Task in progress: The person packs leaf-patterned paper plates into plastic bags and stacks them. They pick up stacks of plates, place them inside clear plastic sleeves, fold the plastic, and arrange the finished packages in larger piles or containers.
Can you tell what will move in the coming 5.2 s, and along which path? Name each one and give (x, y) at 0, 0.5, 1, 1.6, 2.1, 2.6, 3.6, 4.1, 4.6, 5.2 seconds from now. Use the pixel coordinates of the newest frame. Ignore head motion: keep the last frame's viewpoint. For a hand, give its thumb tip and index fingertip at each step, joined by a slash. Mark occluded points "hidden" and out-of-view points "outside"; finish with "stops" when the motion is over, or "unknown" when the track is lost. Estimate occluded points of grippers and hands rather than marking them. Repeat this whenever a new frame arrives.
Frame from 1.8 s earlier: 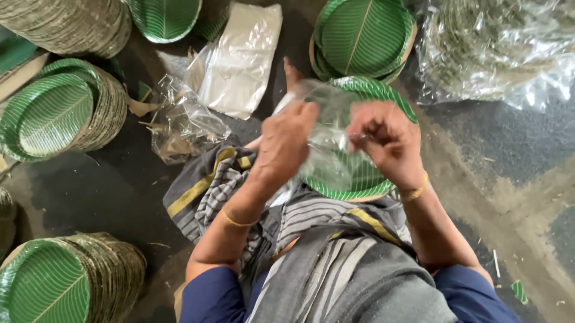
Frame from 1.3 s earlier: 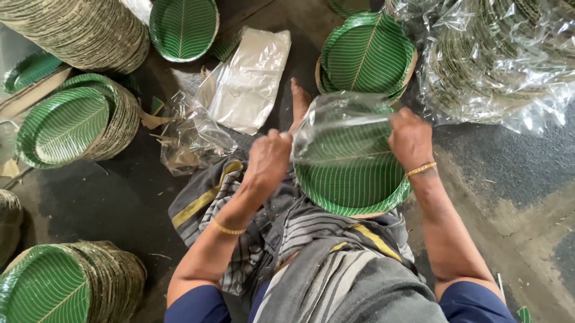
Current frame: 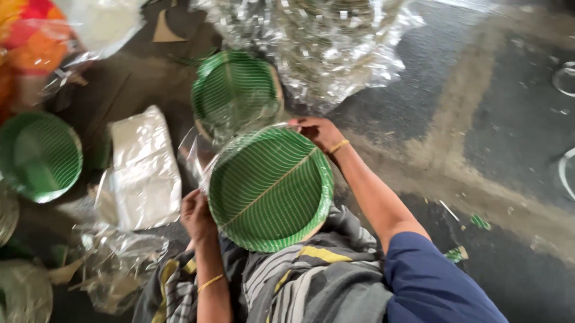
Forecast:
clear plastic bag: (232, 133) (242, 146) (281, 186) (281, 173) (364, 29) hidden hidden hidden hidden hidden
stack of green leaf-patterned plates: (270, 188) (270, 188) (270, 188) (288, 169) (381, 11) hidden hidden hidden hidden hidden
green leaf-patterned plate: outside outside outside outside outside outside outside (132, 297) (152, 265) (217, 205)
green leaf-patterned plate: hidden hidden hidden hidden hidden hidden hidden hidden (181, 238) (332, 92)
left hand: (202, 196)/(202, 192) (221, 194)/(214, 201) (277, 263)/(271, 264) (248, 242)/(244, 247) (246, 240)/(247, 246) (186, 286)/(179, 298) outside (169, 277)/(169, 270) (188, 258)/(178, 246) (189, 251)/(191, 249)
right hand: (298, 134)/(290, 128) (300, 140)/(276, 128) (352, 166)/(350, 159) (332, 171)/(343, 146) outside (313, 84)/(313, 91) (240, 233)/(234, 228) (161, 273)/(135, 247) (192, 251)/(173, 222) (374, 105)/(374, 107)

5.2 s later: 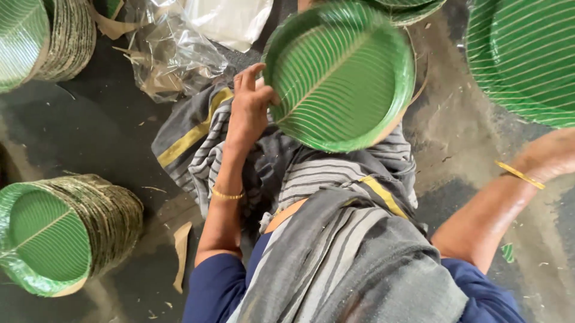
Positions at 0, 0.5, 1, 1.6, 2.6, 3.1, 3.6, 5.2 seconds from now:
green leaf-patterned plate: (340, 76) (410, 92) (437, 110) hidden hidden hidden hidden hidden
green leaf-patterned plate: hidden outside outside (378, 91) (318, 94) (297, 95) (293, 99) hidden
green leaf-patterned plate: (43, 238) (43, 238) (43, 238) (43, 238) (43, 238) (43, 238) hidden (311, 87)
left hand: (268, 99)/(274, 100) (335, 44)/(342, 26) outside (363, 169)/(364, 162) (267, 115)/(264, 113) (166, 173)/(157, 174) unknown
right hand: (567, 102)/(558, 104) (428, 152)/(431, 127) (464, 162)/(488, 121) (414, 120)/(447, 85) (356, 150)/(368, 110) (342, 124)/(343, 92) (347, 124)/(339, 106) (388, 74)/(388, 76)

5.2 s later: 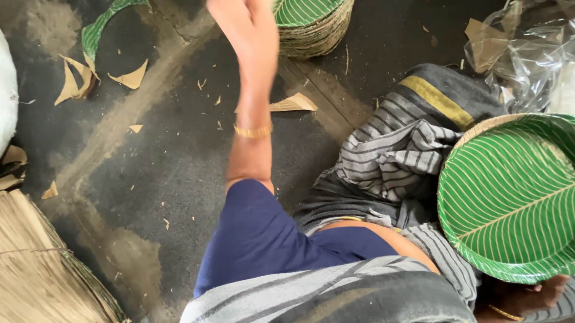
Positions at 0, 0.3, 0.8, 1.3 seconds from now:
green leaf-patterned plate: hidden (515, 179) (514, 195) (561, 228)
green leaf-patterned plate: (307, 9) (307, 9) outside (527, 122)
right hand: (550, 280)/(540, 276) (553, 281)/(545, 255) (548, 280)/(536, 269) outside/(570, 322)

